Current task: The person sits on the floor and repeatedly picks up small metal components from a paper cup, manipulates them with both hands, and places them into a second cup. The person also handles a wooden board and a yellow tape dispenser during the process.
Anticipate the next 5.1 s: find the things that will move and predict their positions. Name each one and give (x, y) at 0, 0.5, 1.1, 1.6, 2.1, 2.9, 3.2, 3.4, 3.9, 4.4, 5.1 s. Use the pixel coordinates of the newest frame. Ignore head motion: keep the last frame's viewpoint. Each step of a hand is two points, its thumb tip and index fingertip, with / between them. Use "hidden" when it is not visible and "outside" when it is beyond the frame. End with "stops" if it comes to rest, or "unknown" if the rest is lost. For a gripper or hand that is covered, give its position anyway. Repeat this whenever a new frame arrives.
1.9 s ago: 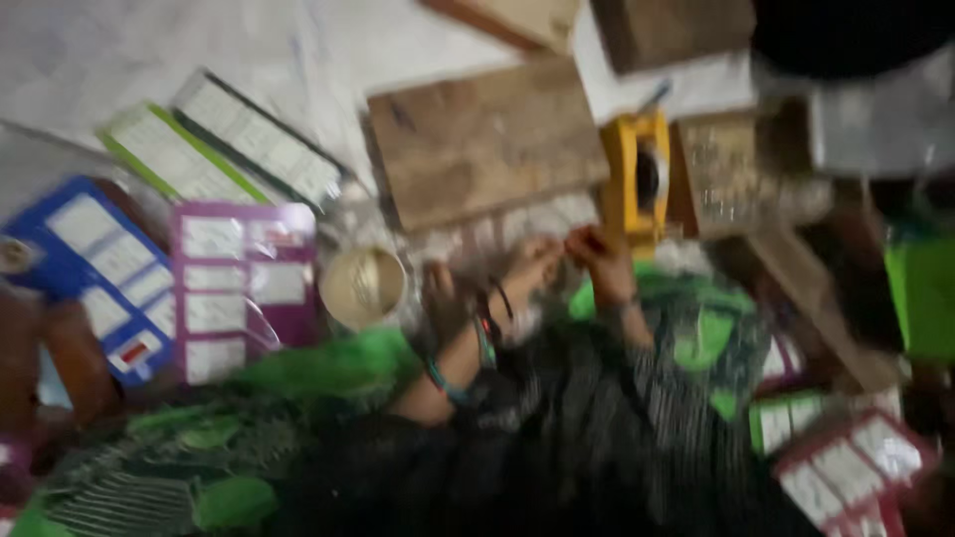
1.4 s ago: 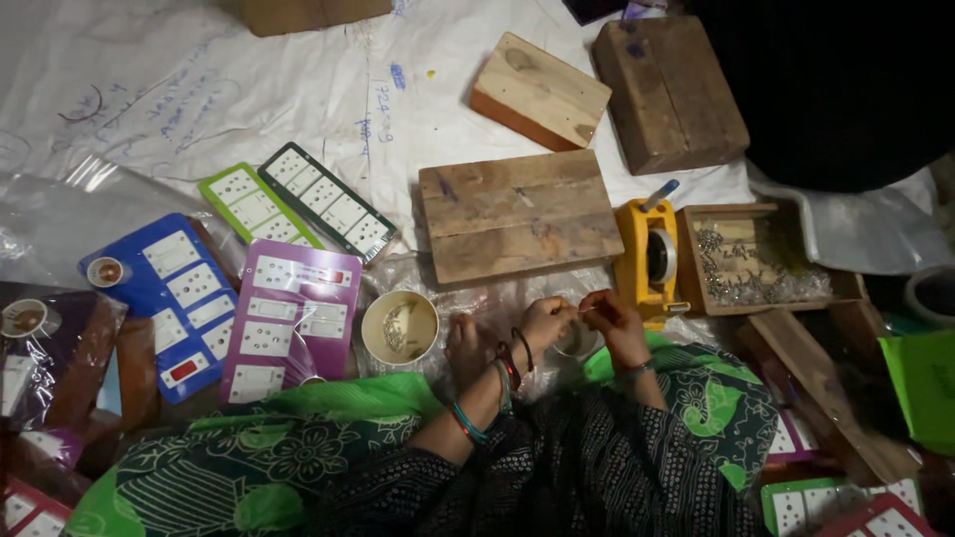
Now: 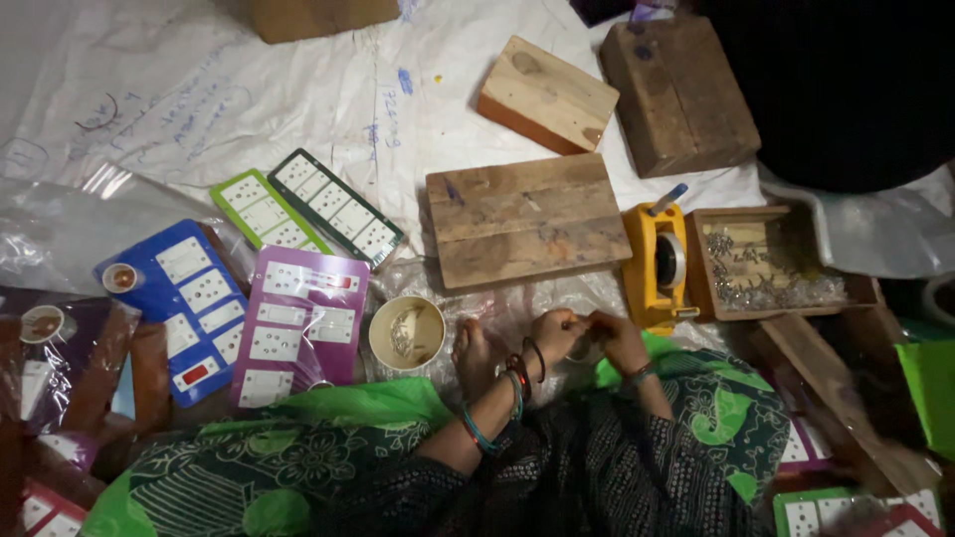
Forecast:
left hand: (584, 326)/(579, 327) (580, 320)/(573, 324) (580, 319)/(573, 320) (577, 318)/(572, 320) (577, 317)/(572, 316) (572, 302)/(582, 314) (576, 301)/(585, 321) (577, 304)/(585, 325) (578, 299)/(589, 325) (590, 312)/(587, 326) (589, 312)/(589, 324)
right hand: (599, 333)/(586, 323) (598, 314)/(593, 310) (587, 321)/(583, 321) (596, 314)/(591, 311) (588, 321)/(584, 315) (609, 314)/(607, 306) (573, 331)/(573, 328) (576, 331)/(575, 327) (580, 326)/(578, 320) (597, 311)/(596, 313) (591, 318)/(588, 315)

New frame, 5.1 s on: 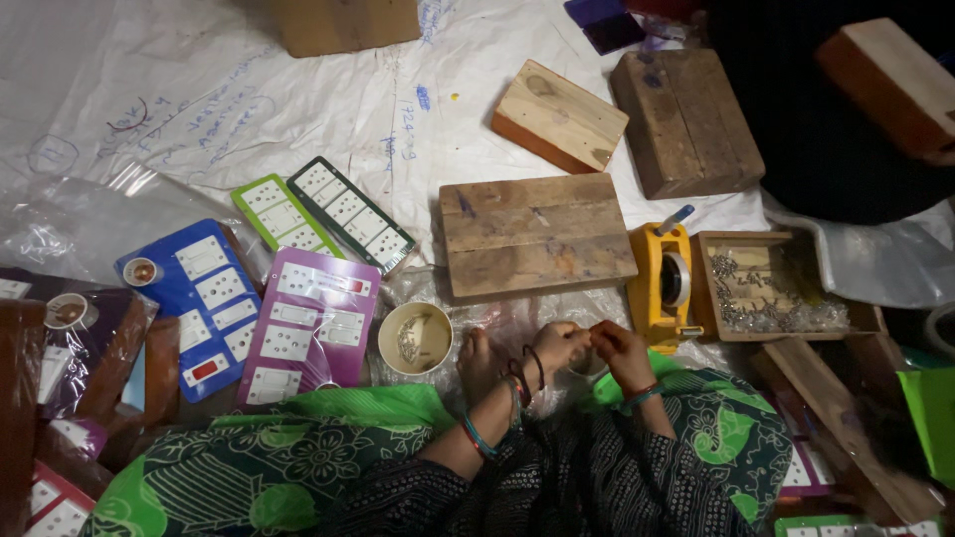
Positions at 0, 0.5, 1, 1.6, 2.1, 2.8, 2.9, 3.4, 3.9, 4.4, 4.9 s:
left hand: (591, 331)/(590, 343) (575, 338)/(569, 346) (580, 338)/(574, 346) (587, 338)/(581, 342) (590, 338)/(581, 346) (590, 344)/(581, 351) (591, 341)/(580, 351) (582, 315)/(591, 334) stops
right hand: (592, 337)/(589, 334) (592, 341)/(585, 330) (585, 355)/(578, 348) (588, 354)/(582, 344) (607, 335)/(595, 318) (606, 352)/(602, 345) (599, 350)/(598, 344) (588, 340)/(587, 336) (584, 345)/(582, 334) (600, 336)/(600, 330) (598, 336)/(598, 330)

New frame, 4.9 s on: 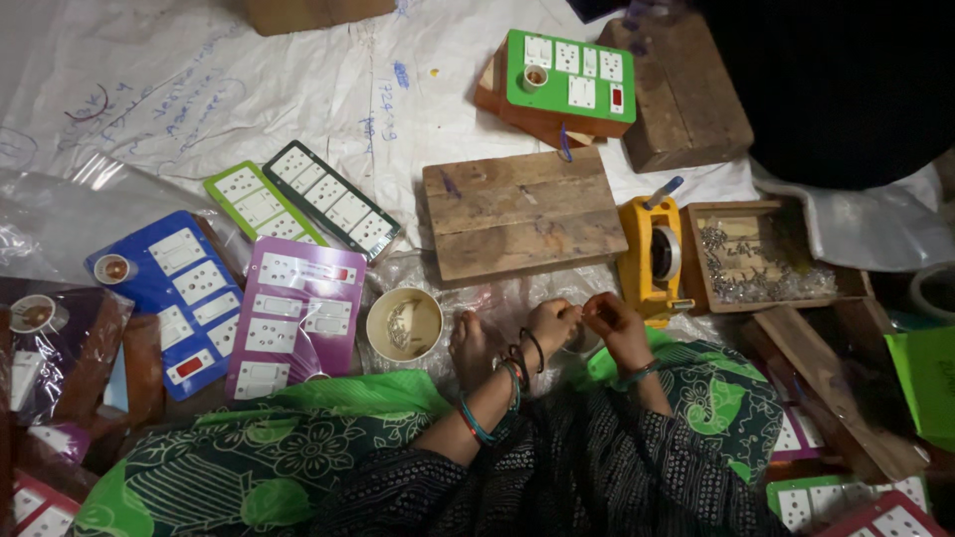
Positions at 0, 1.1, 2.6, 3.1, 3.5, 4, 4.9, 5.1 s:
handful of small metal screws: (563, 313) (560, 316) hidden hidden hidden (576, 337) hidden hidden
right hand: (588, 315)/(588, 309) (586, 327)/(579, 314) (601, 312)/(598, 307) (578, 335)/(572, 324) (574, 332)/(574, 327) (597, 311)/(595, 312) (598, 326)/(594, 315) (590, 332)/(589, 320)

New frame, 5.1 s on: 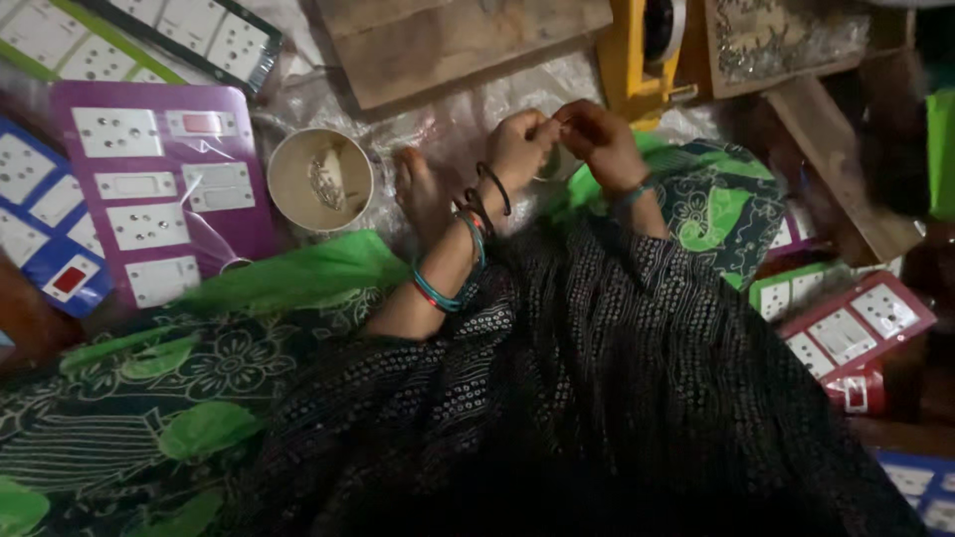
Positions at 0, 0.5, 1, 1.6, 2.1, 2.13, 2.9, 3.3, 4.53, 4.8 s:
left hand: (557, 123)/(554, 141) (555, 123)/(553, 137) (557, 121)/(550, 136) (560, 118)/(552, 128) (560, 120)/(557, 128) (556, 118)/(555, 127) (547, 101)/(556, 129) (558, 109)/(561, 119) (549, 104)/(559, 121) (550, 105)/(556, 131)
right hand: (564, 138)/(561, 123) (569, 135)/(564, 123) (575, 124)/(571, 119) (586, 126)/(581, 116) (576, 122)/(571, 103) (578, 118)/(573, 108) (547, 137)/(545, 128) (584, 102)/(584, 103) (545, 141)/(547, 135) (547, 141)/(546, 128)

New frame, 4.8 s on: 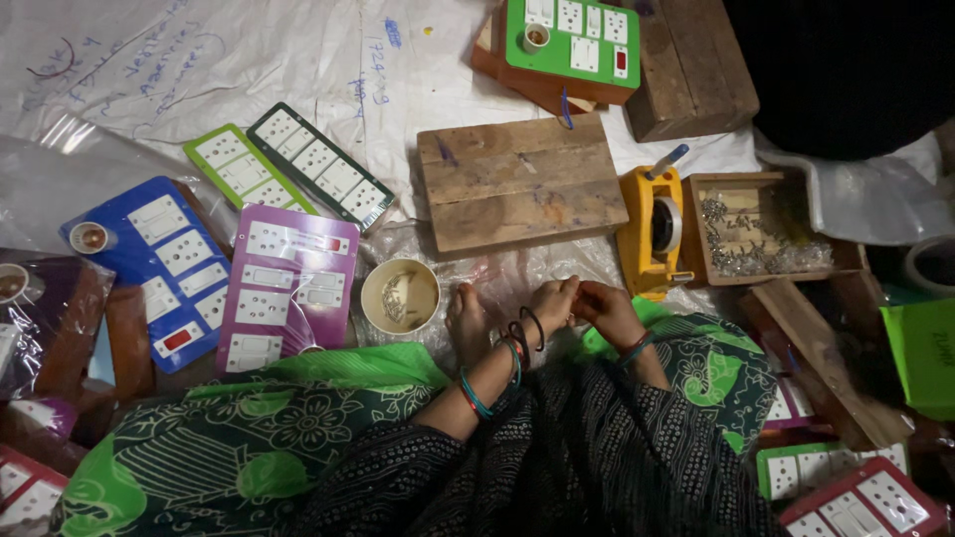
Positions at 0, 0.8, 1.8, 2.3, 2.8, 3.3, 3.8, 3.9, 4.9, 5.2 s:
handful of small metal screws: hidden (574, 307) (572, 290) (570, 289) (563, 285) hidden hidden hidden hidden hidden
left hand: (576, 277)/(580, 298) (586, 285)/(586, 293) (596, 295)/(586, 289) (589, 284)/(581, 289) (582, 277)/(573, 285) stops
right hand: (572, 305)/(572, 294) (604, 277)/(600, 283) (600, 283)/(601, 280) (597, 291)/(599, 278) (588, 297)/(584, 284) (585, 302)/(581, 284) (588, 294)/(583, 284) (580, 299)/(576, 289) (573, 298)/(573, 292) (576, 296)/(576, 284)

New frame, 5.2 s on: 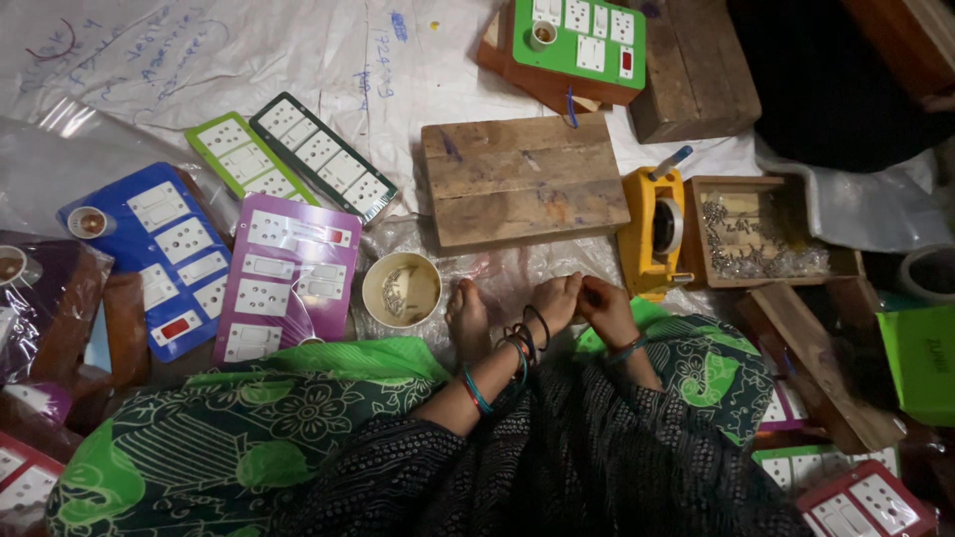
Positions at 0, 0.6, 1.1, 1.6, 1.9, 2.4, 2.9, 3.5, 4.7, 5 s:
handful of small metal screws: hidden (564, 284) (560, 279) (561, 281) (561, 282) (557, 287) (558, 290) (558, 289) (521, 265) (518, 261)
left hand: (579, 274)/(577, 290) (586, 282)/(581, 295) (584, 279)/(574, 289) (583, 282)/(571, 288) (583, 282)/(574, 288) (582, 286)/(568, 294) (582, 285)/(570, 295) (581, 284)/(574, 300) (529, 244)/(528, 250) (521, 235)/(525, 248)
right hand: (577, 295)/(576, 284) (595, 284)/(591, 288) (584, 290)/(582, 286) (581, 297)/(578, 286) (580, 300)/(579, 282) (591, 299)/(593, 285) (579, 312)/(575, 290) (588, 290)/(588, 292) (578, 294)/(586, 288) (588, 294)/(593, 288)

